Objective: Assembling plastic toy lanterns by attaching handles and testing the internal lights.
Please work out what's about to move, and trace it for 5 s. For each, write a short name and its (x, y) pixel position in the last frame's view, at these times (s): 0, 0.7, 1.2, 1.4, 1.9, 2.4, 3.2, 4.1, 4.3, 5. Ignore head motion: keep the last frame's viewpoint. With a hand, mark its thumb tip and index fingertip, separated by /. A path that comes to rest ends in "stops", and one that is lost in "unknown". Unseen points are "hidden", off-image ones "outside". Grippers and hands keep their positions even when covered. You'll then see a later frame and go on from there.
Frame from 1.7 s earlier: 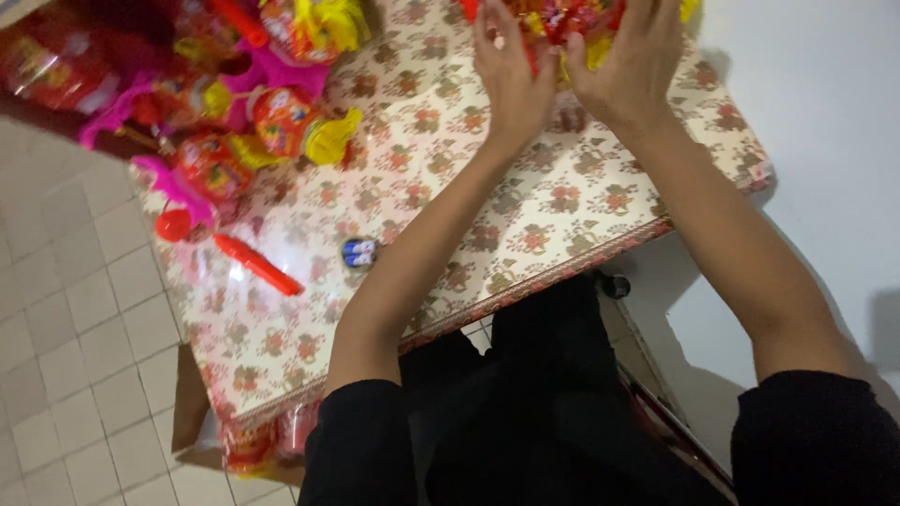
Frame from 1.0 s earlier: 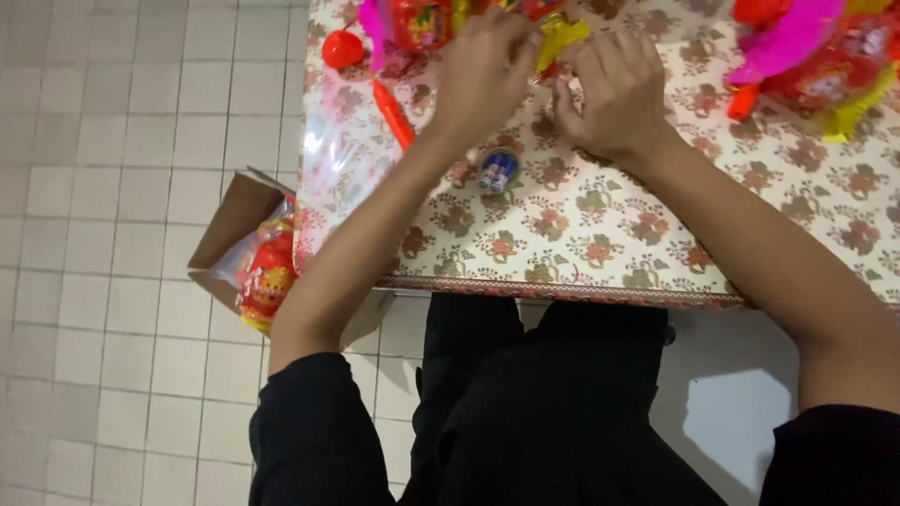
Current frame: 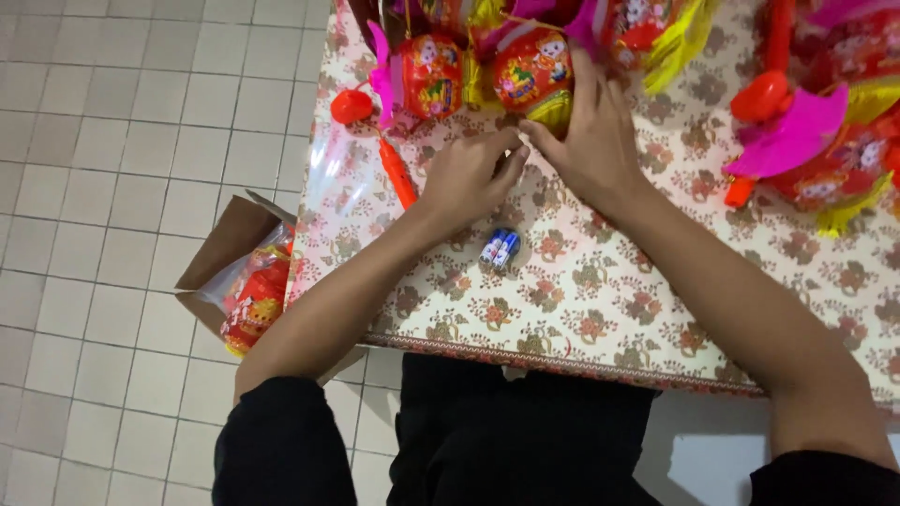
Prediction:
red toy lantern with pink roof: (532, 65) (555, 74) (588, 105) (574, 124) (615, 82) (586, 127) (566, 124) (649, 128) (638, 129) (647, 126)
orange-red plastic lantern handle: hidden hidden hidden hidden (483, 171) (502, 185) (477, 166) (500, 170) (519, 179) (541, 212)
left hand: (523, 149)/(521, 154) (492, 142)/(479, 166) (489, 155)/(475, 97) (498, 158)/(496, 136) (511, 175)/(500, 164) (506, 184)/(514, 172) (490, 160)/(490, 139) (521, 187)/(509, 136) (523, 197)/(528, 167) (537, 224)/(536, 193)
right hand: (517, 122)/(575, 44) (590, 120)/(617, 89) (655, 125)/(653, 95) (646, 122)/(630, 103) (695, 99)/(666, 64) (651, 135)/(636, 120) (625, 130)/(617, 95) (618, 165)/(665, 98) (627, 176)/(640, 109) (579, 211)/(584, 186)

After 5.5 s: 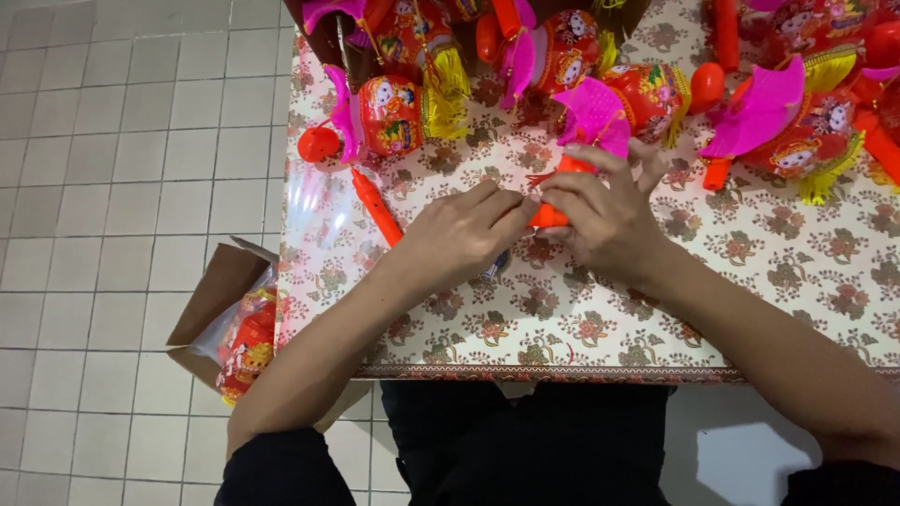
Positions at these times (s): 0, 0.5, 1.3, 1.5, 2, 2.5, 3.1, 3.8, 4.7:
orange-red plastic lantern handle: (540, 215) (540, 215) (530, 213) (533, 213) (534, 209) (534, 211) (532, 210) (532, 212) (481, 162)
left hand: (524, 231)/(528, 211) (531, 228)/(533, 198) (532, 234)/(520, 202) (533, 234)/(527, 198) (530, 229)/(525, 196) (530, 225)/(521, 196) (530, 229)/(528, 192) (533, 239)/(524, 198) (498, 170)/(498, 173)
right hand: (539, 231)/(545, 195) (540, 239)/(549, 194) (537, 232)/(543, 193) (539, 230)/(546, 191) (541, 221)/(551, 190) (540, 225)/(547, 194) (539, 217)/(547, 190) (544, 211)/(547, 194) (531, 227)/(540, 200)

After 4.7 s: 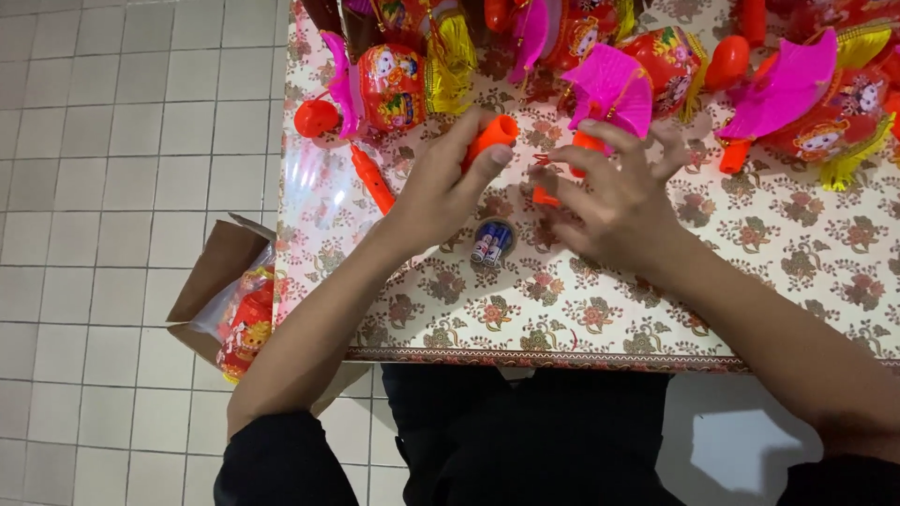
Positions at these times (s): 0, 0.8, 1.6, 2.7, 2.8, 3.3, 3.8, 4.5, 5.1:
orange-red plastic lantern handle: (489, 139) (523, 174) (533, 186) (542, 199) (539, 195) (518, 164) (524, 178) (525, 190) (535, 197)
pair of blue and white batteries: (491, 243) (495, 228) (560, 209) (572, 208) (565, 200) (550, 154) (553, 172) hidden hidden
left hand: (508, 148)/(506, 152) (533, 190)/(538, 156) (542, 208)/(549, 177) (536, 212)/(556, 185) (534, 207)/(555, 180) (518, 181)/(544, 138) (514, 188)/(534, 163) (528, 201)/(537, 174) (533, 193)/(544, 203)
right hand: (539, 210)/(549, 181) (496, 252)/(498, 257) (571, 227)/(582, 212) (557, 230)/(578, 222) (557, 218)/(571, 208) (541, 207)/(559, 185) (568, 180)/(569, 161) (558, 189)/(561, 172) (567, 193)/(564, 181)

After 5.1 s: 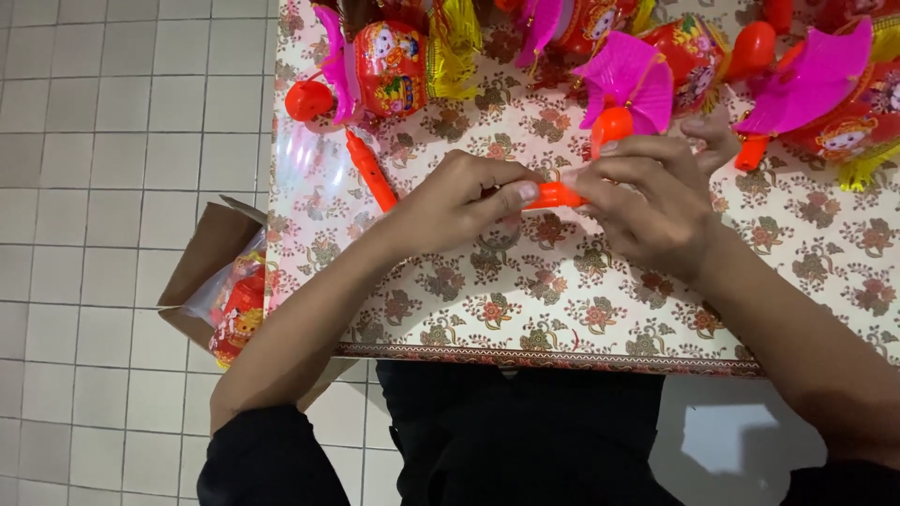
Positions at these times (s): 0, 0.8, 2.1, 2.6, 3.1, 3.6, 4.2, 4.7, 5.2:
left hand: (539, 193)/(549, 201) (547, 198)/(550, 182) (535, 198)/(536, 167) (549, 214)/(540, 185) (542, 202)/(555, 168) (547, 197)/(550, 167) (544, 196)/(543, 165) (535, 182)/(538, 172) (531, 175)/(532, 170)
right hand: (574, 192)/(571, 179) (566, 206)/(567, 178) (575, 204)/(577, 167) (567, 213)/(569, 172) (585, 197)/(587, 164) stops

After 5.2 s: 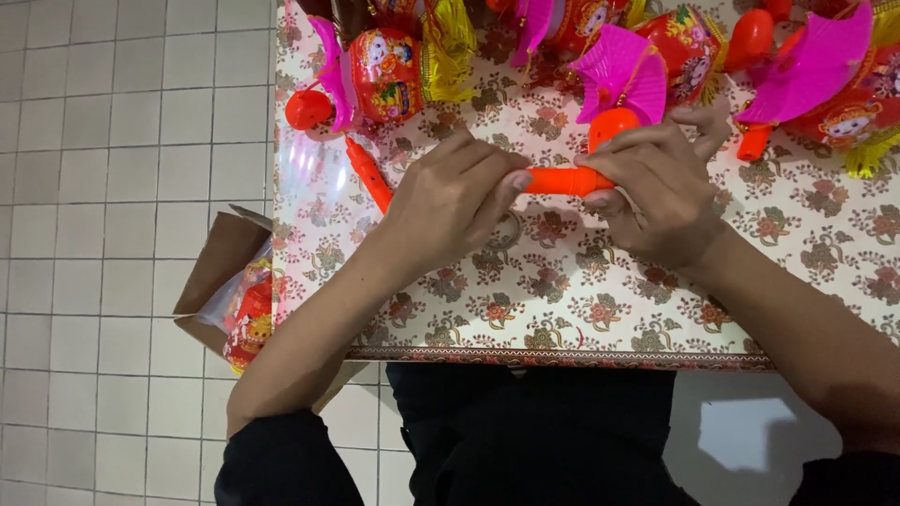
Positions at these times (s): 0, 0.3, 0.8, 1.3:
left hand: (524, 175)/(526, 169) (535, 191)/(532, 167) (532, 187)/(532, 163) (528, 182)/(526, 160)

